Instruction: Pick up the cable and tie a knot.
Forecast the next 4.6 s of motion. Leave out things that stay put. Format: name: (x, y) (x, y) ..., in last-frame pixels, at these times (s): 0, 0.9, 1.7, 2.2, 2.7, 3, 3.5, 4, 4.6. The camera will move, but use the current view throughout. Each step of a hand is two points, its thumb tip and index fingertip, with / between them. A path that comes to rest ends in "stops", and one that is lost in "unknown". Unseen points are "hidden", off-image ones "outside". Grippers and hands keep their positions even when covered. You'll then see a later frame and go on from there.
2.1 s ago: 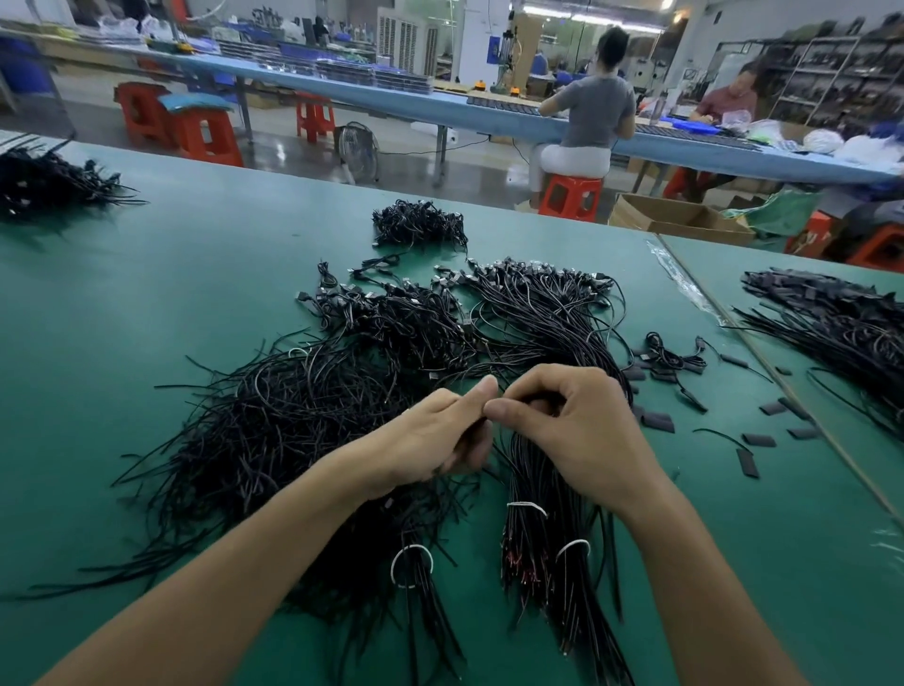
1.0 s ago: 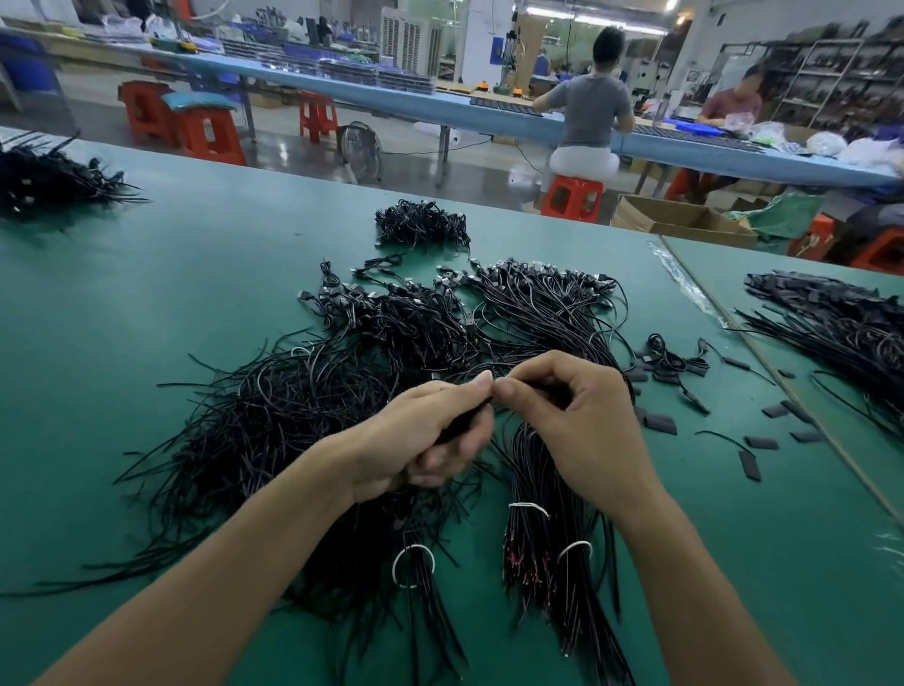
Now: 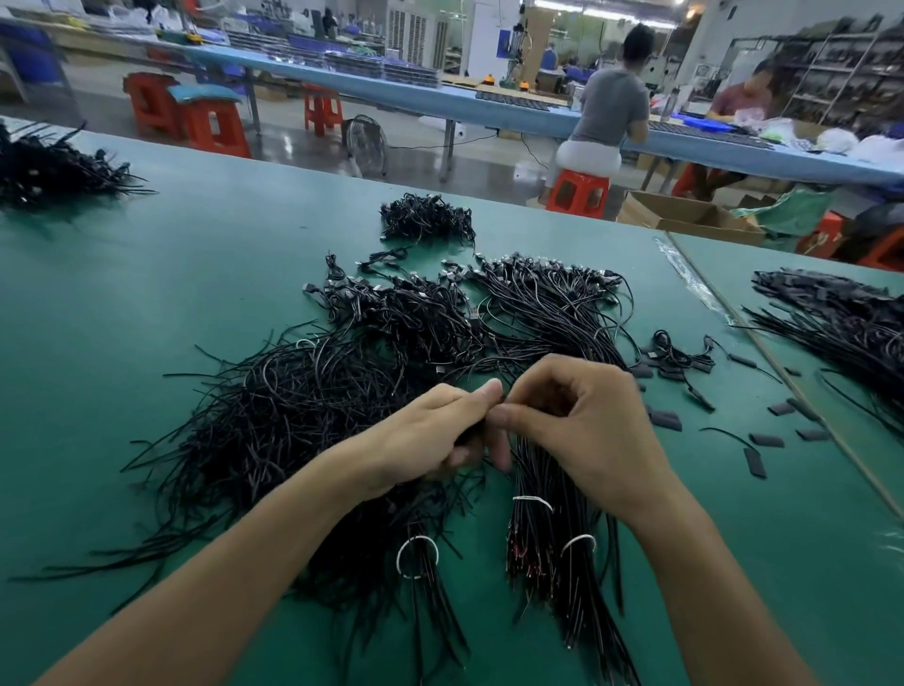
black USB cable: (480, 430) (451, 436) (415, 378) (412, 370) (428, 385) (450, 408) (438, 390) (443, 380) (457, 471)
black twist tie: hidden hidden hidden hidden hidden (476, 397) (460, 366) (456, 388) hidden
left hand: (503, 378)/(503, 465) (483, 372)/(522, 425) (417, 328)/(436, 393) (424, 335)/(446, 375) (430, 345)/(444, 407) (456, 375)/(461, 372) (432, 341)/(479, 360) (427, 327)/(476, 383) (480, 459)/(472, 474)
right hand: (485, 413)/(505, 418) (470, 394)/(490, 400) (442, 463)/(460, 469) (455, 479)/(452, 458) (462, 418)/(449, 420) (461, 380)/(446, 355) (456, 389)/(459, 385) (459, 399)/(453, 393) (452, 445)/(456, 452)

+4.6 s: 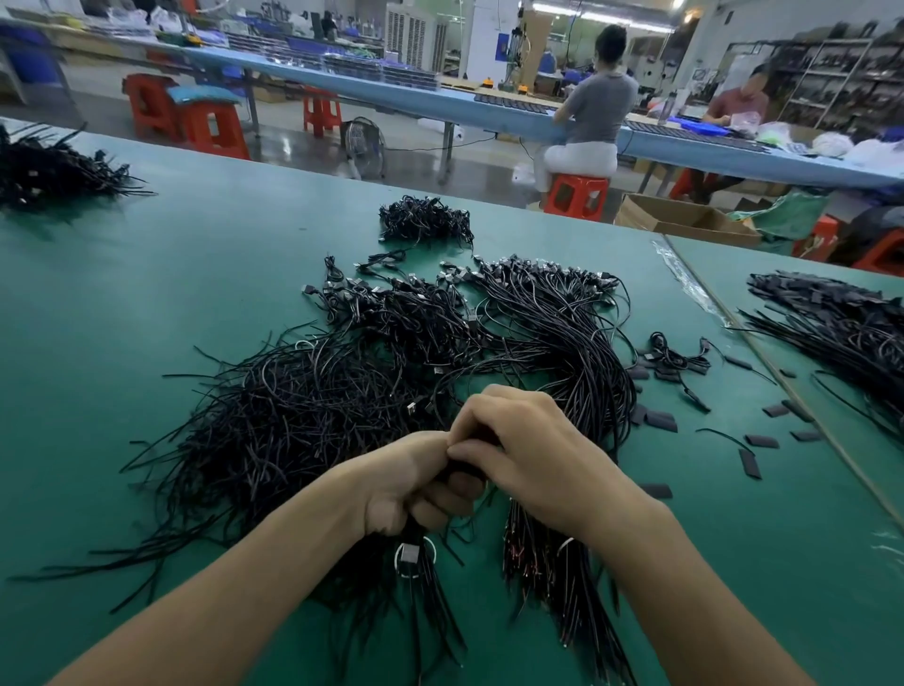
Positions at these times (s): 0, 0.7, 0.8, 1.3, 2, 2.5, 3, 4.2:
black USB cable: (455, 470) (464, 483) (466, 478) (451, 468) (495, 383) (501, 394) (491, 391) (488, 405)
left hand: (477, 458)/(469, 472) (492, 535)/(466, 501) (489, 525)/(472, 498) (494, 453)/(502, 452) (499, 386)/(508, 382) (511, 403)/(489, 371) (500, 406)/(483, 394) (502, 419)/(473, 400)
right hand: (450, 444)/(454, 451) (452, 463)/(463, 459) (457, 457)/(468, 455) (488, 421)/(489, 418) (495, 390)/(513, 379) (500, 394)/(520, 397) (497, 400)/(521, 396) (490, 402)/(514, 397)

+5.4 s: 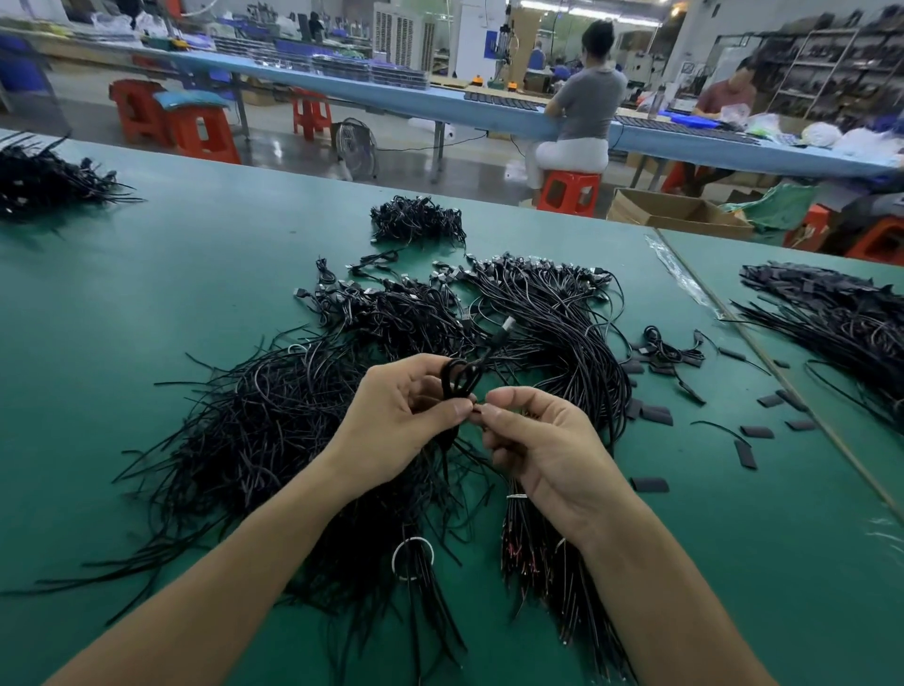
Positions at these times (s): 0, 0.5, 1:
black USB cable: (458, 393) (429, 395) (451, 298)
black twist tie: (473, 405) (411, 386) hidden
left hand: (466, 406)/(472, 375) (449, 404)/(426, 376) (384, 387)/(385, 388)
right hand: (477, 414)/(485, 403) (430, 447)/(443, 413) (454, 318)/(465, 273)

